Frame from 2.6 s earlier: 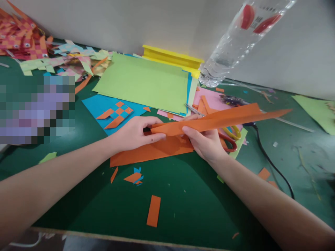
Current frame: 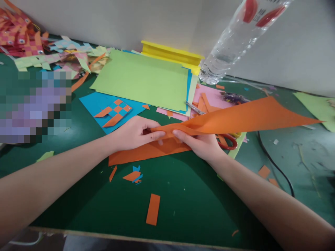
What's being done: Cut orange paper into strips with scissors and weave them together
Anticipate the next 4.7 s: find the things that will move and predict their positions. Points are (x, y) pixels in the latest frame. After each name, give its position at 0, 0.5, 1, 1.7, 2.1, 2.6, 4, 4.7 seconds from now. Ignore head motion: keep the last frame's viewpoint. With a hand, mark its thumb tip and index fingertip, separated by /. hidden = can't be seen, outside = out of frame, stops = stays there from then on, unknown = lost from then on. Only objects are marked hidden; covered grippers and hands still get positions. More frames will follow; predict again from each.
long orange paper sheet: (217, 122) (217, 123) (218, 125) (218, 127) (218, 128) (219, 128) stops
right hand: (174, 131)/(172, 130) (173, 131)/(172, 133) (172, 132)/(172, 137) (172, 132)/(167, 130) (172, 132)/(167, 130) (171, 132)/(167, 130) (173, 130)/(172, 134) (172, 132)/(175, 140)

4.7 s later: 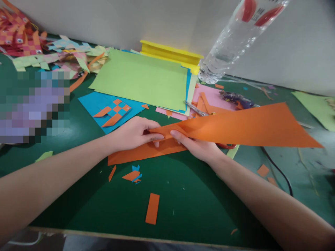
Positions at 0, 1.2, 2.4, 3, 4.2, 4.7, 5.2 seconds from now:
long orange paper sheet: (220, 128) (215, 126) (212, 125) (211, 129) (211, 128) (211, 129) (210, 132)
left hand: (166, 137)/(158, 145) (163, 141)/(154, 144) (165, 142)/(153, 146) (165, 141)/(154, 144) (166, 146)/(151, 141) (166, 143)/(153, 140) (164, 140)/(147, 141)
right hand: (171, 131)/(175, 139) (171, 131)/(170, 135) (171, 130)/(179, 141) (169, 132)/(176, 139) (169, 131)/(176, 138) (169, 131)/(178, 141) (173, 132)/(169, 134)

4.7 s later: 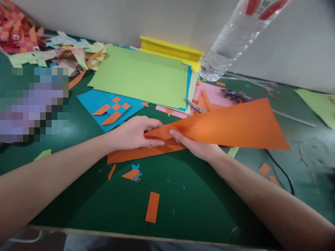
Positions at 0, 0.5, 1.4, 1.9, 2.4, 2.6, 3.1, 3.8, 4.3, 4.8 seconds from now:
long orange paper sheet: (212, 127) (212, 130) (212, 130) (212, 131) (211, 130) (209, 121) (202, 115) (203, 116) (206, 119) (206, 118)
left hand: (166, 142)/(153, 138) (164, 139)/(147, 139) stops
right hand: (169, 130)/(179, 139) (173, 130)/(170, 132) unknown

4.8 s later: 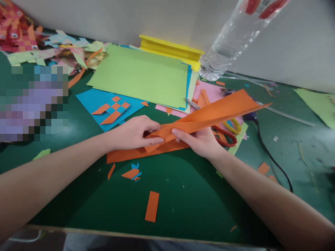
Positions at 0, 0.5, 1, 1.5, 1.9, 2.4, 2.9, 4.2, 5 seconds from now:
long orange paper sheet: (205, 117) (206, 118) (207, 121) (207, 125) (205, 122) (206, 128) (207, 129) stops
right hand: (171, 130)/(177, 138) (171, 131)/(175, 137) (170, 134)/(169, 138) (169, 136)/(166, 140) (169, 136)/(166, 138) (168, 133)/(169, 141) (169, 132)/(162, 132) (169, 134)/(164, 132) (168, 134)/(165, 137)

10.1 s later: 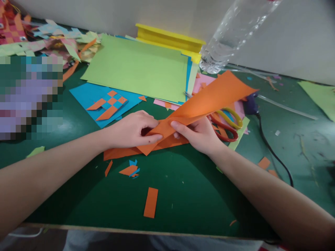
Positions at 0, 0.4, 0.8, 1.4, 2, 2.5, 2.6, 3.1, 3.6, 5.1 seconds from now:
long orange paper sheet: (196, 107) (195, 108) (196, 108) (195, 107) (194, 107) (194, 107) (194, 106) (195, 106) (192, 106) (187, 112)
right hand: (170, 123)/(171, 131) (171, 122)/(172, 130) (171, 120)/(171, 128) (173, 119)/(175, 132) (173, 118)/(175, 132) (173, 118)/(175, 131) (173, 117)/(176, 132) (176, 115)/(178, 132) (182, 110)/(177, 122) (196, 99)/(196, 114)

